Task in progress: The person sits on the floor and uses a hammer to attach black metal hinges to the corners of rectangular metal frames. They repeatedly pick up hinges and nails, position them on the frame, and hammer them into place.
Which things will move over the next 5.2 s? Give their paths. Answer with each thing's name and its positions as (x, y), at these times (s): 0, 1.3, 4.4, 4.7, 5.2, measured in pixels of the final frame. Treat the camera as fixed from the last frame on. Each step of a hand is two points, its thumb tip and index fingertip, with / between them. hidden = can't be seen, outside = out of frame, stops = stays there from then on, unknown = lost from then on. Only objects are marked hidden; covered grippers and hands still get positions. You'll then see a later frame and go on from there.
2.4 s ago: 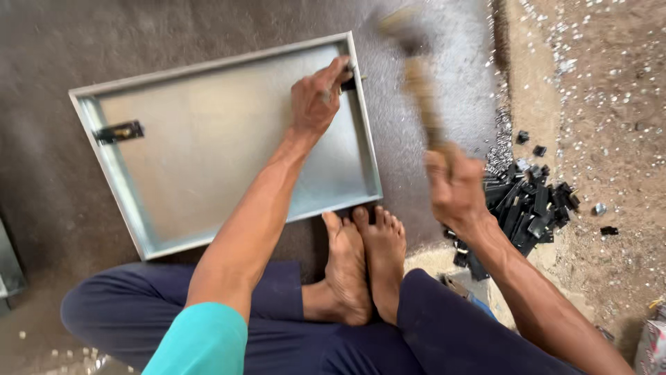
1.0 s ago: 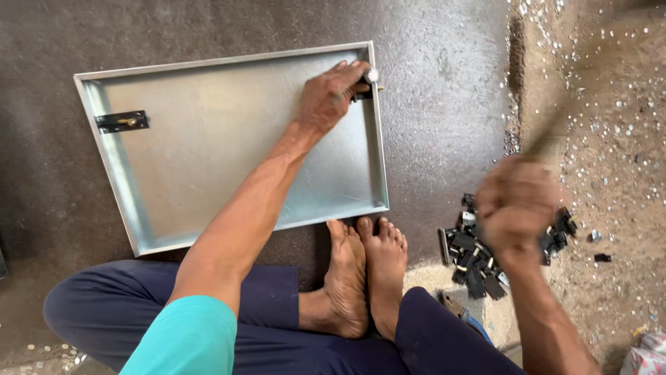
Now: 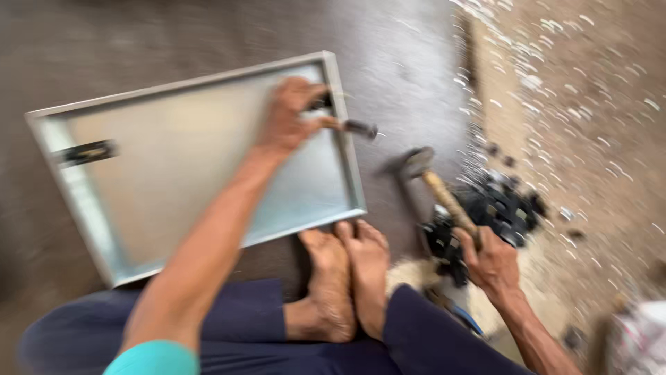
rectangular metal tray: (203, 167) (221, 184) (225, 175) stops
wooden-handled hammer: (442, 196) (470, 259) (510, 147) (394, 181) (395, 176)
short thick steel punch: (360, 128) (393, 96) stops
left hand: (336, 124)/(326, 103) (298, 239)/(276, 244) (313, 100)/(267, 32) (312, 109)/(277, 44) (323, 93)/(283, 67)
right hand: (461, 236)/(475, 244) (390, 179)/(392, 170) (451, 194)/(431, 194) (403, 230)/(399, 247) (397, 211)/(406, 193)

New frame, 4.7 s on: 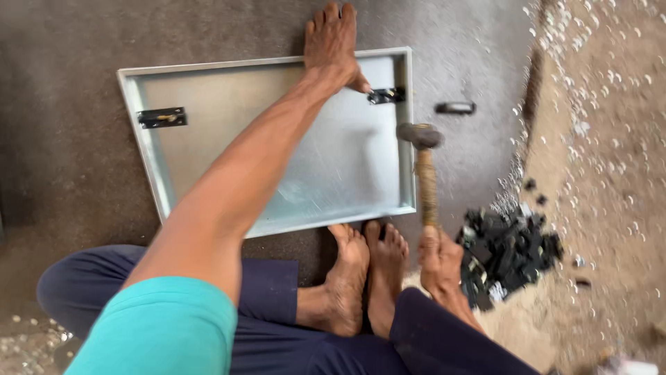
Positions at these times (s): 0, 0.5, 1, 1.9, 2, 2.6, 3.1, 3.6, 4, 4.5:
rectangular metal tray: (276, 144) (276, 144) (276, 144) outside outside outside hidden hidden hidden hidden
rectangular metal tray: hidden hidden hidden hidden hidden outside (259, 93) (205, 117) stops
wooden-handled hammer: (427, 182) (432, 177) (438, 203) stops
left hand: (365, 92)/(347, 16) (381, 79)/(345, 42) (322, 227)/(325, 207) outside outside (105, 87)/(91, 50) (268, 205)/(269, 219) (335, 215)/(318, 208) (446, 261)/(438, 254) (480, 271)/(463, 271)
right hand: (427, 231)/(417, 247) (427, 212)/(439, 196) (338, 216)/(346, 200) (57, 234)/(25, 216) (142, 130)/(119, 115) outside (320, 211)/(290, 190) (503, 237)/(510, 217) (485, 259)/(489, 243) (487, 290)/(493, 286)

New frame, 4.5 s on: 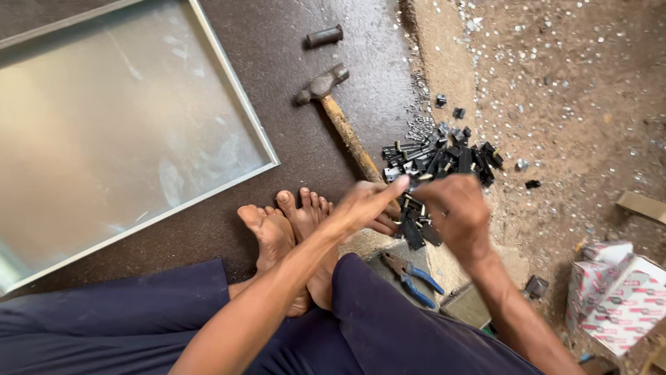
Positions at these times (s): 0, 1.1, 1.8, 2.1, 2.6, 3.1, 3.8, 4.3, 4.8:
wooden-handled hammer: (349, 139) (349, 139) (349, 139) (349, 139) (349, 139) (349, 139) (349, 139) (349, 139) (304, 133)
black hinge with brass pin: (412, 185) (168, 154) (180, 167) (148, 138) (205, 123) (205, 114) (208, 105) (211, 100) (211, 107)
left hand: (400, 186)/(395, 193) (182, 153)/(169, 137) (178, 171)/(173, 169) (148, 148)/(144, 142) (211, 131)/(210, 122) (212, 127)/(205, 118) (218, 120)/(210, 111) (221, 113)/(212, 104) (222, 113)/(213, 114)
right hand: (407, 201)/(410, 195) (244, 167)/(249, 148) (392, 138)/(395, 127) (405, 118)/(408, 114) (406, 120)/(411, 120) (372, 100)/(370, 99) (229, 115)/(240, 113) (291, 137)/(310, 108) (316, 177)/(323, 191)

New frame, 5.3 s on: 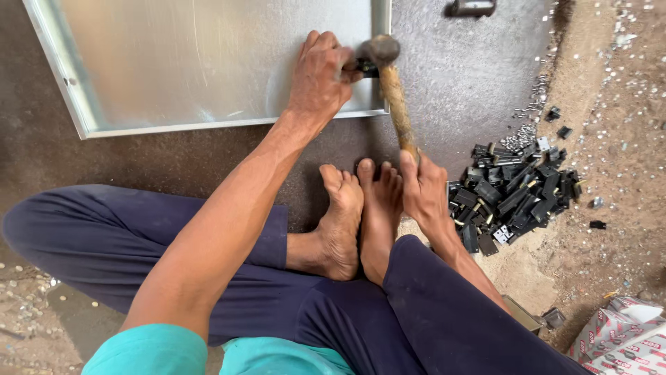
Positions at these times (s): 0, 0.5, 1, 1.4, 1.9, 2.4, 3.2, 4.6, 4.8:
wooden-handled hammer: (398, 109) (482, 182) (513, 183) (444, 166) (605, 182) (451, 144) (448, 159) (469, 178) (460, 189)
short thick steel punch: (471, 8) (471, 8) (471, 8) (471, 8) (471, 8) (471, 8) (378, 58) (396, 109) (440, 203)
thin steel rod punch: (443, 207) (443, 207) (417, 134) (383, 37) (382, 65) (364, 44) (531, 72) stops
black hinge with brass pin: (364, 68) (379, 78) stops
left hand: (359, 73)/(349, 71) (446, 135)/(453, 132) (452, 193)/(454, 193) (384, 51)/(393, 34) (377, 75)/(388, 60) (378, 55)/(384, 49) (382, 60)/(393, 42) (382, 99)/(389, 68) (362, 78)/(360, 69)
right hand: (411, 155)/(407, 168) (481, 231)/(468, 248) (502, 231)/(486, 247) (451, 220)/(448, 237) (500, 218)/(473, 217) (461, 201)/(452, 214) (459, 206)/(446, 228) (470, 218)/(480, 231) (493, 200)/(499, 202)

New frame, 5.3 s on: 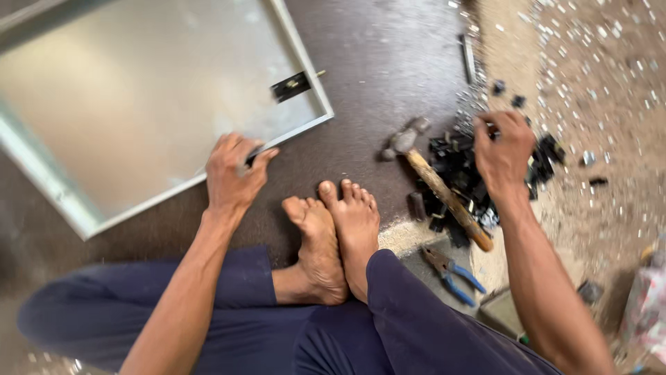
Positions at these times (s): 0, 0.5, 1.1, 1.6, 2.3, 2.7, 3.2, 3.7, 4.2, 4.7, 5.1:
rectangular metal tray: (151, 94) (56, 124) (107, 137) (121, 125) (24, 123) (24, 123) (24, 123) (24, 123) (24, 123) (90, 81) outside
wooden-handled hammer: (437, 187) (437, 187) (429, 169) (367, 138) (344, 110) (330, 122) (353, 97) (454, 73) (381, 125) (420, 157) (420, 157)
black hinge with brass pin: (291, 86) (291, 86) (291, 86) (291, 86) (291, 86) (291, 86) (291, 86) (291, 86) (291, 86) (303, 23) (190, 52)
left hand: (278, 152)/(261, 143) (250, 65)/(225, 72) (269, 120)/(248, 119) (276, 133)/(264, 127) (277, 130)/(269, 122) (279, 127)/(267, 119) (280, 51)/(255, 49) (283, 52)/(259, 46) (279, 62)/(255, 53) (268, 104)/(236, 94) outside
right hand: (475, 118)/(479, 117) (304, 78)/(299, 30) (429, 189)/(448, 175) (377, 183)/(381, 183) (352, 161)/(358, 182) (348, 165)/(359, 185) (371, 156)/(368, 175) (390, 148)/(377, 152) (389, 169)/(397, 181) (326, 145)/(341, 116) (283, 122)/(283, 97)

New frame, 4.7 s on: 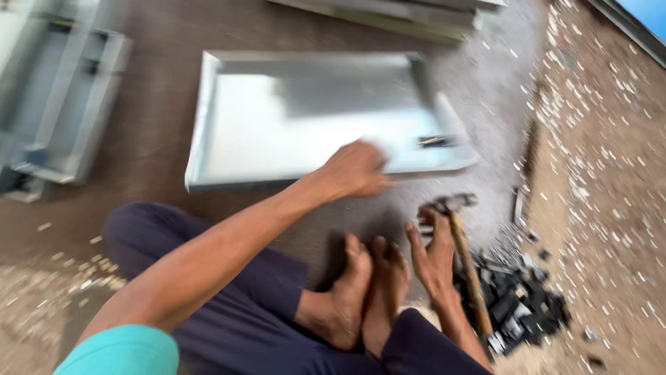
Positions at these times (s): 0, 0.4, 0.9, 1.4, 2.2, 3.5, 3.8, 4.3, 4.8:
rectangular metal tray: (323, 120) (286, 73) (307, 145) stops
black hinge with brass pin: (437, 142) (373, 128) (268, 107) stops
black hinge with brass pin: hidden hidden hidden hidden (376, 139) (407, 160) (398, 161) (368, 135) (383, 139)
small black hinge catch: hidden hidden hidden hidden hidden (441, 146) (429, 155) (513, 148) (515, 137)
left hand: (399, 178)/(375, 163) (263, 133)/(237, 71) (350, 224)/(334, 210) (430, 250)/(421, 245) (369, 147)/(373, 130) (393, 156)/(396, 156) (384, 158)/(388, 159) (361, 134)/(363, 132) (377, 143)/(380, 136)
right hand: (412, 223)/(426, 208) (420, 194)/(433, 180) (491, 261)/(493, 249) (510, 281)/(512, 278) (493, 204)/(491, 202) (448, 156)/(445, 160) (440, 169)/(434, 170) (514, 156)/(515, 152) (415, 134)/(413, 124)

